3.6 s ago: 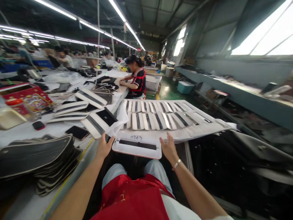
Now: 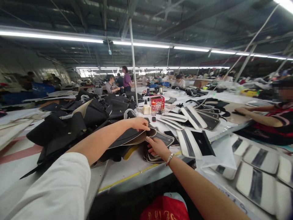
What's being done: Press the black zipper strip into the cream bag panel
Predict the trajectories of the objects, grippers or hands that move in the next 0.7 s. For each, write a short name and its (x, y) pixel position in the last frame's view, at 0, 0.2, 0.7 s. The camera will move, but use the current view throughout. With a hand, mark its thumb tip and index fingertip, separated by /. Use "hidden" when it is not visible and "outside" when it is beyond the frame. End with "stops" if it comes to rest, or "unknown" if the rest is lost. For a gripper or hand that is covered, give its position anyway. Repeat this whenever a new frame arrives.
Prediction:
black bag with cream lining: (130, 137) (131, 136) (138, 126)
left hand: (149, 131)/(146, 130) (151, 128)/(149, 129) (142, 135)/(139, 135)
right hand: (146, 137)/(147, 143) (146, 138)/(146, 143) (155, 132)/(155, 137)

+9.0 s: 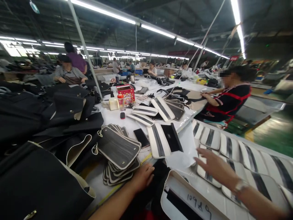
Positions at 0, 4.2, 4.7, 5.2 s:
black bag with cream lining: (153, 186) (167, 177) stops
dark flat scraper: hidden (138, 110) (143, 126) (146, 149)
slim pen: hidden (142, 104) (151, 123) (155, 142)
left hand: (152, 175)/(155, 169) (158, 176)/(159, 168) (152, 162)/(148, 149) (146, 151)/(149, 154)
right hand: (197, 158)/(195, 152) (137, 106)/(138, 107) (147, 121)/(148, 125) (154, 135)/(154, 140)

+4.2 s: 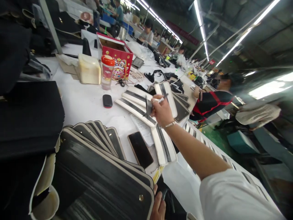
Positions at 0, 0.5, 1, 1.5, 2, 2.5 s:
dark flat scraper: (149, 108) (156, 143) (159, 189) (163, 191) hidden hidden
slim pen: (161, 99) (172, 142) (177, 180) (185, 160) (156, 145) (147, 134)
left hand: outside/(166, 202) (169, 215)/(158, 183) (160, 194)/(159, 191) (169, 199)/(166, 199) outside outside
right hand: (150, 100)/(150, 101) (166, 135)/(163, 142) (177, 167)/(174, 173) (179, 158)/(177, 147) (154, 153)/(152, 151) (144, 142)/(141, 141)

